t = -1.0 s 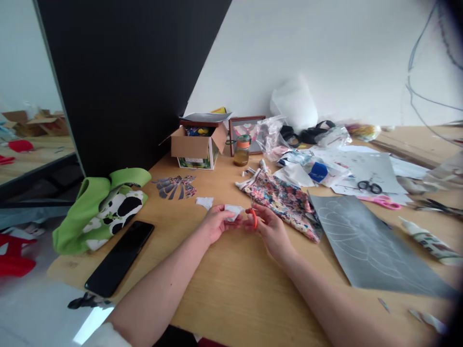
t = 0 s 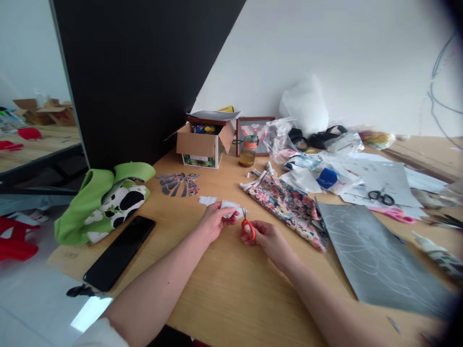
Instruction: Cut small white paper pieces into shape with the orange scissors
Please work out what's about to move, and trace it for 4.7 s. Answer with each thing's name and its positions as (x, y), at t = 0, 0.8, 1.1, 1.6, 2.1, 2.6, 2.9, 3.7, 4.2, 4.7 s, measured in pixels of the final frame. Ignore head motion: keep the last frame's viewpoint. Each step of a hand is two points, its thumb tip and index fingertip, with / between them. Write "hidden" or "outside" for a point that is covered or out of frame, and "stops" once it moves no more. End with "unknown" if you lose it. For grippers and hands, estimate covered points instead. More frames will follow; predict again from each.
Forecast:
right hand: (243, 225)/(244, 231) (242, 228)/(243, 239) (241, 229)/(244, 240) (242, 229)/(245, 240) (242, 228)/(247, 239) stops

